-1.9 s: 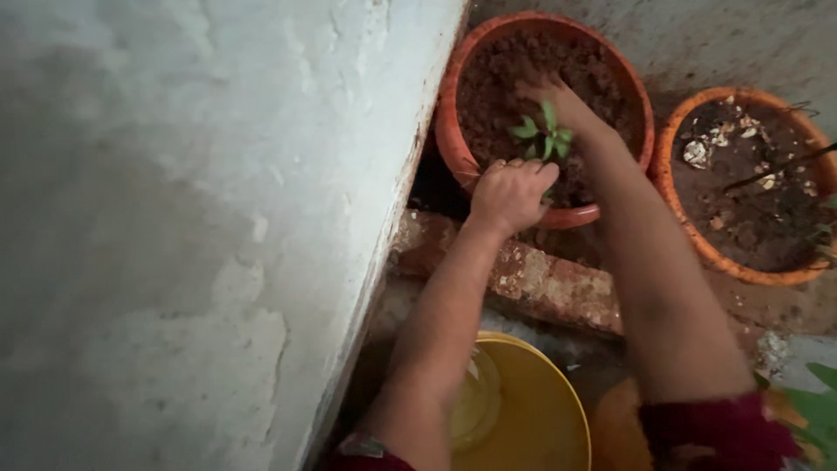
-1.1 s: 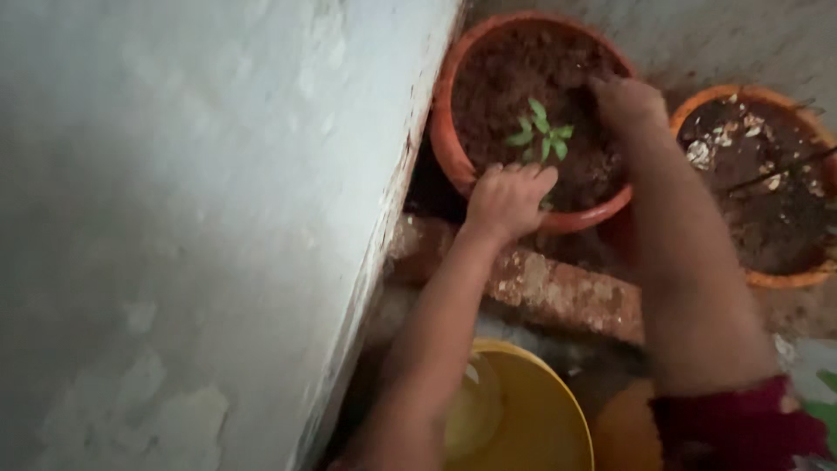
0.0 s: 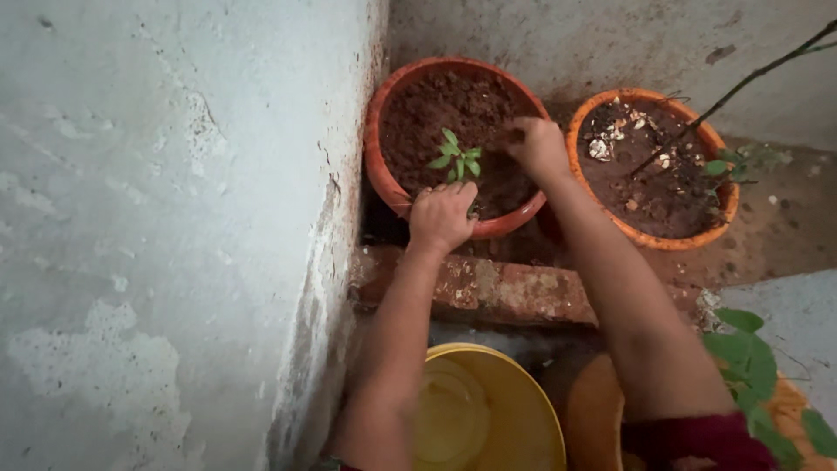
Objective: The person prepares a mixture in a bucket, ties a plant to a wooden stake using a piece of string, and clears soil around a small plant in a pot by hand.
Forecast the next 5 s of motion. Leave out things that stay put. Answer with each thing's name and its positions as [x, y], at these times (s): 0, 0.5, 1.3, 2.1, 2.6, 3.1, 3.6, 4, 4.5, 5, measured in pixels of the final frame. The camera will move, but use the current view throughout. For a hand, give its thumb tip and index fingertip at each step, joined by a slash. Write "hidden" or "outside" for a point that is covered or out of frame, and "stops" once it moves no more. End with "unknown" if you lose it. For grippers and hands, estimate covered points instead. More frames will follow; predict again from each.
left hand: [474, 215]/[466, 198] [476, 217]/[467, 201] [476, 213]/[467, 197] [483, 210]/[469, 188] [488, 206]/[478, 185] [481, 206]/[472, 190] [500, 211]/[471, 190] [481, 206]/[474, 181] [485, 213]/[476, 193] [479, 216]/[470, 197]
right hand: [510, 155]/[505, 138] [509, 173]/[499, 142] [493, 150]/[481, 137] [444, 131]/[425, 123] [458, 135]/[440, 104] [488, 118]/[465, 107] [448, 97]/[433, 67] [449, 138]/[433, 132] [516, 108]/[506, 93] [582, 125]/[577, 112]

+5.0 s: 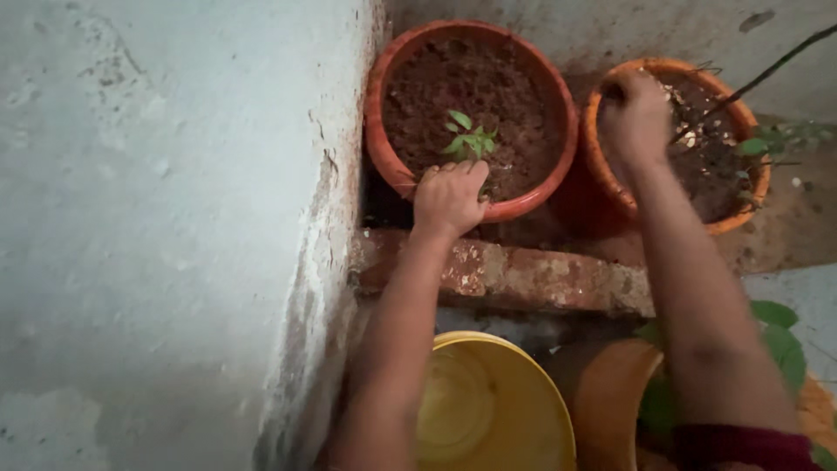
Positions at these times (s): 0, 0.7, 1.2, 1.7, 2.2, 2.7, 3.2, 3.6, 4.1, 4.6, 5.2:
right hand: [605, 102]/[600, 86] [633, 200]/[627, 190] [669, 205]/[681, 199] [645, 184]/[653, 183] [635, 138]/[635, 121] [621, 151]/[627, 135] [613, 170]/[618, 169] [653, 187]/[657, 184] [632, 159]/[640, 154] [616, 161]/[604, 128] [619, 140]/[620, 129]

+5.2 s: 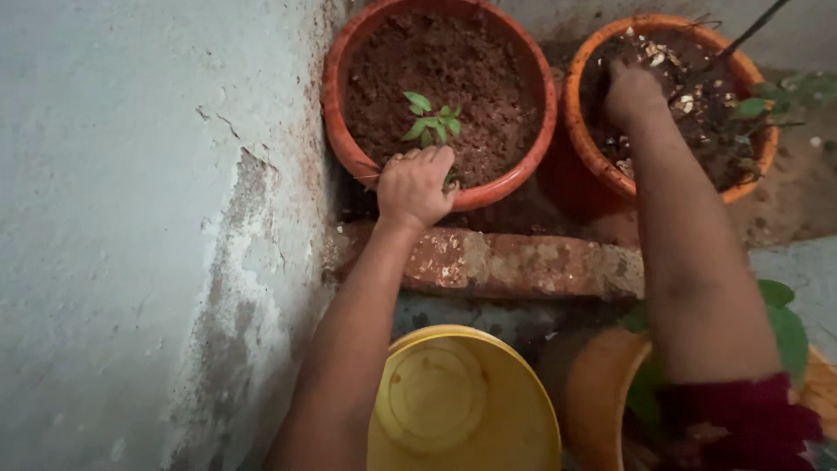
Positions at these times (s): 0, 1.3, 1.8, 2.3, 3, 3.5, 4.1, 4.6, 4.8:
right hand: [615, 92]/[616, 80] [622, 156]/[644, 146] [630, 156]/[619, 136] [666, 167]/[698, 158] [658, 170]/[709, 173] [657, 167]/[678, 172] [645, 115]/[639, 102] [609, 108]/[597, 83] [611, 124]/[593, 112]

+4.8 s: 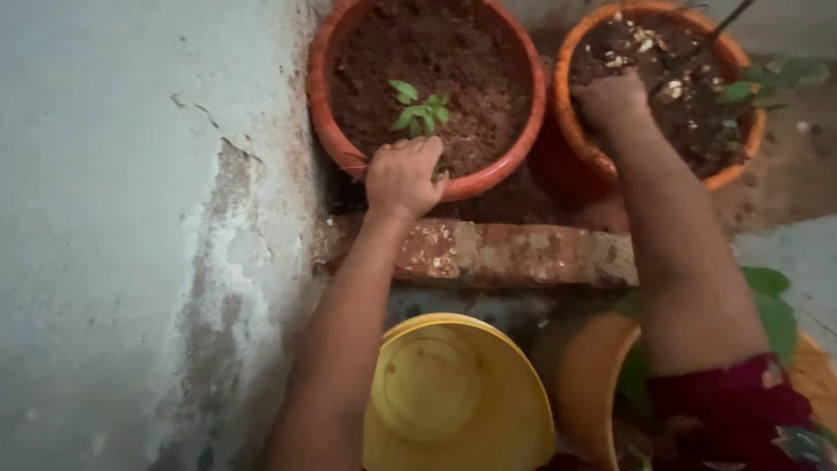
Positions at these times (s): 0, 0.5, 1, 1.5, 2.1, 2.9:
small bunch of pulled weeds: [438, 174] [442, 171] [438, 168] [446, 165] [447, 168] [392, 163]
left hand: [446, 174]/[433, 156] [449, 172]/[436, 153] [445, 169]/[433, 151] [451, 169]/[440, 149] [452, 166]/[440, 148] [416, 152]/[403, 153]
right hand: [598, 104]/[580, 93] [641, 125]/[642, 123] [608, 135]/[598, 121] [686, 133]/[692, 124] [651, 118]/[644, 102] [605, 222]/[613, 199]

